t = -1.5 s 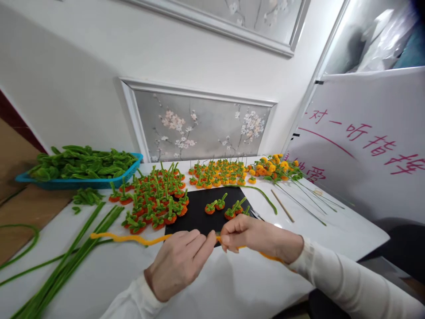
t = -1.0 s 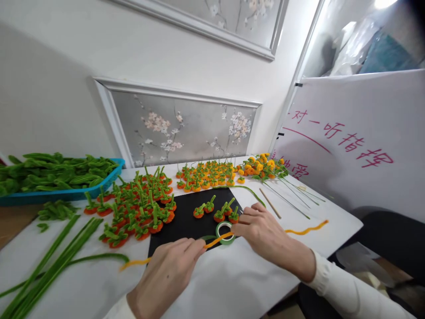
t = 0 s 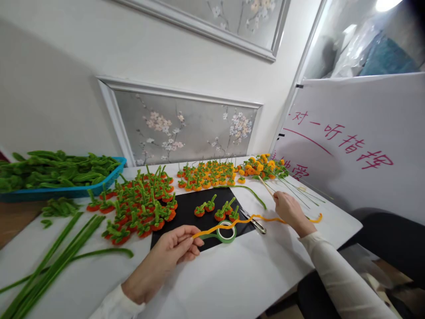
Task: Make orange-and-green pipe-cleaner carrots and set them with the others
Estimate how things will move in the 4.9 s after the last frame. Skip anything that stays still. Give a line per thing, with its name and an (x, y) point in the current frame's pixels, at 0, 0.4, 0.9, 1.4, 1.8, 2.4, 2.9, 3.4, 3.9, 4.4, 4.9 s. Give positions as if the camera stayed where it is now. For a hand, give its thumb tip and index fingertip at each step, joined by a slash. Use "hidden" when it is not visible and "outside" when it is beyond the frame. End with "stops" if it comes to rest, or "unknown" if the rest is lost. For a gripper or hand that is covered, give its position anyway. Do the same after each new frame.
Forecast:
orange pipe cleaner: (247, 221) (276, 220) (259, 222) (267, 221) (261, 222) (258, 218) (251, 230) (255, 239) (262, 217) (249, 229) (270, 220)
wooden stick: (270, 190) (190, 261) (184, 232) (196, 255) (197, 249) (195, 228) (190, 233) (191, 232) (192, 246) (182, 223) (192, 242)
left hand: (201, 235)/(202, 233) (187, 221)/(200, 239) (192, 227)/(195, 239) (189, 230)/(193, 277) (196, 258)/(197, 272) (188, 235)/(193, 238) (184, 237)/(189, 246) (182, 236)/(186, 238) (188, 243)/(190, 254) (177, 229)/(183, 224) (186, 239)/(193, 242)
right hand: (280, 201)/(274, 201) (212, 223)/(203, 230) (200, 237)/(199, 230) (211, 218)/(199, 227) (201, 232)/(191, 243) (203, 237)/(203, 247) (198, 249)/(198, 249) (203, 243)/(201, 246) (198, 229)/(200, 233) (198, 260)/(207, 260) (197, 213)/(200, 215)

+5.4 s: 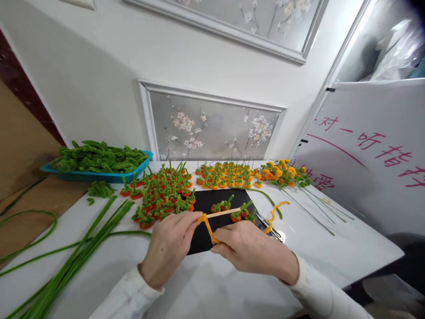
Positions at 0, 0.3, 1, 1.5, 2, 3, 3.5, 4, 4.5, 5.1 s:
orange pipe cleaner: (214, 239) (210, 226) (214, 230) (215, 227) (211, 219) (216, 229) (211, 221) (212, 232) (211, 235) (208, 237)
wooden stick: (210, 215) (210, 226) (211, 218) (215, 231) (206, 212) (220, 232) (209, 218) (211, 233) (211, 235) (212, 238)
left hand: (196, 220)/(203, 216) (201, 223)/(209, 224) (204, 225)/(211, 232) (203, 234)/(211, 240) (198, 220)/(207, 214) (208, 235)/(215, 240) (201, 227)/(212, 220) (199, 241)/(215, 239) (211, 239)/(217, 241) (209, 239)/(205, 246)
right hand: (214, 247)/(224, 250) (218, 230)/(223, 235) (223, 240)/(228, 247) (216, 215)/(221, 218) (217, 227)/(223, 236) (219, 216)/(222, 221) (220, 227)/(222, 231) (215, 220)/(216, 224) (215, 223)/(215, 225) (209, 225)/(213, 228)

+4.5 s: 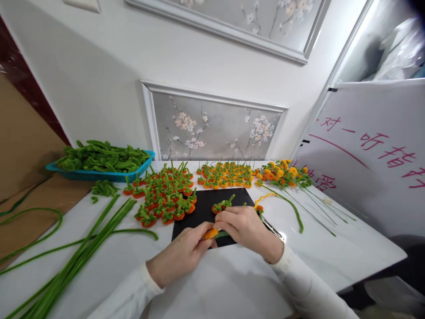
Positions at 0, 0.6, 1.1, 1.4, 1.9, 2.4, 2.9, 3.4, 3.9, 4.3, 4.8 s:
orange pipe cleaner: (212, 233) (210, 235) (205, 223) (208, 224) (209, 220) (205, 222) (206, 222) (213, 225) (210, 219) (207, 223) (211, 223)
wooden stick: (212, 233) (214, 236) (210, 221) (206, 215) (211, 225) (210, 220) (206, 217) (213, 229) (206, 215) (207, 221) (209, 226)
left hand: (212, 237)/(218, 239) (210, 237)/(206, 244) (206, 226)/(210, 218) (202, 220)/(206, 218) (204, 227)/(207, 233) (203, 224)/(209, 211) (200, 222)/(208, 220) (209, 232)/(213, 239) (203, 221)/(210, 210) (205, 224)/(216, 218) (206, 229)/(211, 235)
right hand: (216, 222)/(216, 224) (210, 224)/(214, 226) (215, 228)/(220, 236) (218, 241)/(224, 245) (211, 212)/(211, 212) (213, 218)/(220, 226) (214, 230)/(218, 232) (213, 211)/(221, 218) (220, 234)/(229, 238) (220, 229)/(219, 237) (211, 211)/(217, 212)

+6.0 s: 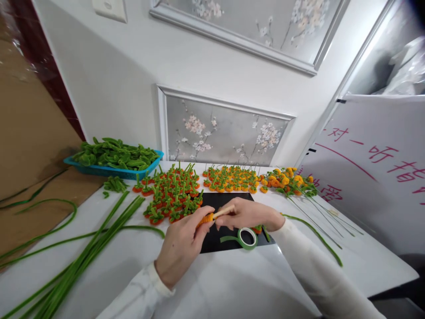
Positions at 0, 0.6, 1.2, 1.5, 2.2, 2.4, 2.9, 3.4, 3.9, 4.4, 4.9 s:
orange pipe cleaner: (208, 218) (212, 221) (212, 223) (215, 223) (209, 216) (210, 218) (213, 224) (212, 225) (209, 221) (209, 212) (214, 221)
wooden stick: (211, 217) (212, 220) (210, 225) (213, 226) (208, 214) (209, 215) (212, 224) (213, 225) (211, 221) (206, 212) (212, 222)
left hand: (208, 221)/(214, 211) (210, 222)/(214, 230) (213, 226)/(212, 231) (215, 228)/(216, 232) (207, 218)/(212, 212) (210, 217)/(214, 222) (217, 229)/(209, 242) (214, 228)/(214, 222) (213, 225)/(218, 219) (206, 215)/(210, 209) (213, 224)/(218, 228)
right hand: (218, 222)/(219, 229) (228, 226)/(225, 230) (214, 214)/(222, 218) (216, 214)/(220, 215) (231, 225)/(221, 231) (227, 223)/(218, 226) (217, 207)/(216, 213) (218, 214)/(222, 220) (222, 220)/(227, 224) (220, 224)/(223, 234) (219, 219)/(219, 219)

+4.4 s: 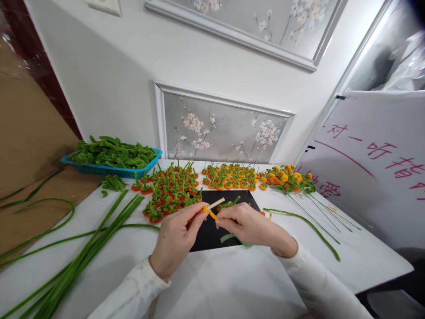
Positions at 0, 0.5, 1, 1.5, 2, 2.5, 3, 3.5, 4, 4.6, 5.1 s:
orange pipe cleaner: (207, 210) (213, 219) (210, 226) (206, 213) (211, 220) (213, 224) (209, 214) (211, 215) (212, 221) (215, 229) (209, 215)
wooden stick: (205, 210) (210, 220) (210, 226) (204, 213) (209, 222) (210, 225) (207, 215) (209, 216) (210, 222) (212, 230) (208, 216)
left hand: (205, 213)/(209, 207) (212, 222)/(217, 225) (213, 228)/(214, 231) (206, 216)/(212, 209) (212, 224)/(215, 231) (215, 227)/(217, 231) (211, 218)/(216, 209) (211, 219)/(219, 215) (213, 224)/(220, 222) (216, 231)/(214, 246) (212, 219)/(215, 203)
right hand: (219, 221)/(222, 232) (218, 216)/(218, 217) (216, 216)/(235, 221) (223, 226)/(224, 232) (218, 216)/(215, 220) (218, 212)/(229, 218) (221, 220)/(228, 231) (224, 224)/(227, 233) (221, 222)/(221, 226) (210, 213)/(216, 217) (221, 216)/(224, 227)

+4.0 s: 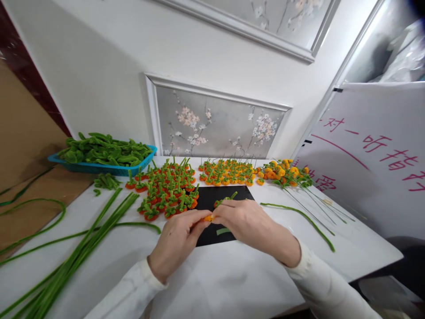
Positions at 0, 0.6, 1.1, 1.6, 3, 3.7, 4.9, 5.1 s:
orange pipe cleaner: (208, 218) (212, 226) (205, 212) (205, 213) (204, 213) (207, 216) (204, 207) (202, 206)
wooden stick: (206, 219) (208, 227) (204, 213) (203, 211) (202, 214) (205, 217) (201, 208) (200, 205)
left hand: (209, 220)/(217, 218) (212, 228)/(210, 243) (208, 216)/(211, 200) (206, 212)/(212, 215) (204, 216)/(205, 223) (205, 219)/(209, 221) (205, 208)/(208, 212) (202, 206)/(206, 209)
right hand: (217, 218)/(218, 222) (205, 210)/(212, 213) (218, 212)/(220, 223) (215, 217)/(216, 226) (218, 207)/(212, 211) (212, 204)/(219, 210) (223, 221)/(219, 222) (223, 222)/(226, 227)

